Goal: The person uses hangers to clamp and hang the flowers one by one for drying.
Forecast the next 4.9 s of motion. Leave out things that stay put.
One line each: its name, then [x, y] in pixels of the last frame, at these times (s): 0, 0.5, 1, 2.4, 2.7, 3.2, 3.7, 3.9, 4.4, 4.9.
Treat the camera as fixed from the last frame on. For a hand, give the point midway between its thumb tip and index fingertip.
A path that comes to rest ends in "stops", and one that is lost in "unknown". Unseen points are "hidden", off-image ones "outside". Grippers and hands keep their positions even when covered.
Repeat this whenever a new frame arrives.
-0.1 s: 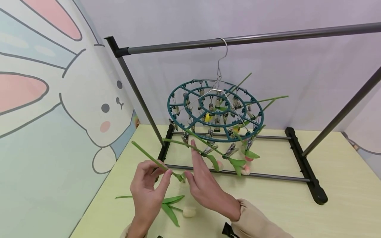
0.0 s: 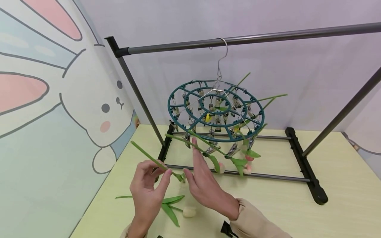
white tulip with green stem: [170, 171] [170, 170] [175, 170] [189, 164] [189, 162] [192, 158] [195, 153] [197, 153] [200, 151] [203, 151]
left hand: [165, 171] [166, 169] [172, 170] [185, 162] [184, 160] [187, 155] [191, 152] [193, 151] [195, 149] [198, 149]
right hand: [189, 157] [192, 149] [204, 149] [221, 151] [220, 151] [222, 149] [222, 150] [223, 151] [220, 154] [218, 153]

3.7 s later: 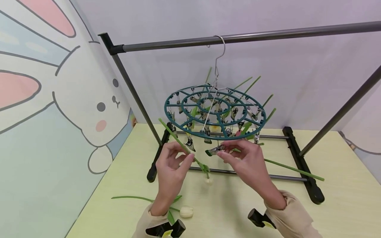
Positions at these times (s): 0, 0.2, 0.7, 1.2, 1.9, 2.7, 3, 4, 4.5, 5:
white tulip with green stem: [193, 157] [194, 157] [199, 155] [201, 155] [209, 159] [232, 166] [234, 166] [249, 161] [267, 159] [267, 159]
left hand: [189, 153] [190, 152] [193, 150] [196, 151] [197, 158] [188, 162] [182, 164] [173, 176] [167, 182] [165, 184]
right hand: [220, 150] [221, 152] [218, 155] [217, 154] [223, 151] [236, 148] [241, 148] [255, 145] [259, 154] [214, 174]

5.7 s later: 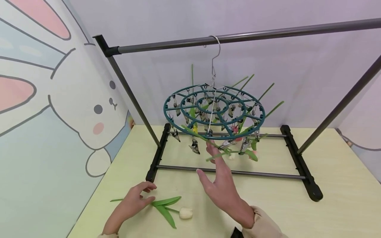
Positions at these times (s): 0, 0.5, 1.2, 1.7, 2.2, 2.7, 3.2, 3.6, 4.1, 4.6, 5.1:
white tulip with green stem: [155, 204] [155, 204] [153, 201] [156, 194] [158, 191] [157, 189] [157, 184] [158, 185] [158, 187] [164, 191] [178, 194]
left hand: [154, 197] [146, 202] [142, 205] [144, 202] [145, 197] [146, 194] [148, 189] [153, 189] [158, 188] [167, 187] [174, 186]
right hand: [203, 158] [202, 155] [214, 149] [224, 149] [223, 152] [219, 155] [220, 151] [220, 152] [221, 152] [223, 152] [226, 153]

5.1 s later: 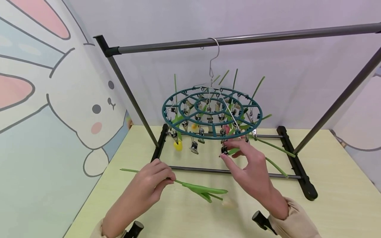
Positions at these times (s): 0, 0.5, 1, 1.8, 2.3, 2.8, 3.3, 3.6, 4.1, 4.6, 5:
white tulip with green stem: [183, 184] [188, 184] [194, 185] [192, 178] [189, 173] [181, 173] [170, 173] [161, 173] [158, 172] stops
left hand: [173, 185] [178, 185] [188, 187] [191, 184] [179, 183] [173, 171] [161, 168] [150, 167] [147, 166] [148, 163] [149, 162]
right hand: [224, 153] [220, 158] [200, 177] [192, 185] [191, 181] [183, 181] [176, 177] [176, 167] [179, 155] [177, 147] [172, 140]

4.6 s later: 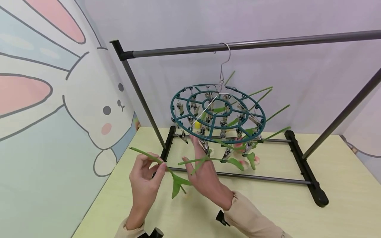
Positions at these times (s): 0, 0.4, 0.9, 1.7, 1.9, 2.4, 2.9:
white tulip with green stem: [170, 171] [171, 171] [175, 170] [195, 167] [201, 165] [212, 163] hidden
left hand: [160, 163] [161, 163] [166, 161] [183, 153] [189, 152] [199, 152] unknown
right hand: [188, 148] [183, 141] [190, 145] [214, 156] [219, 157] [223, 158] unknown

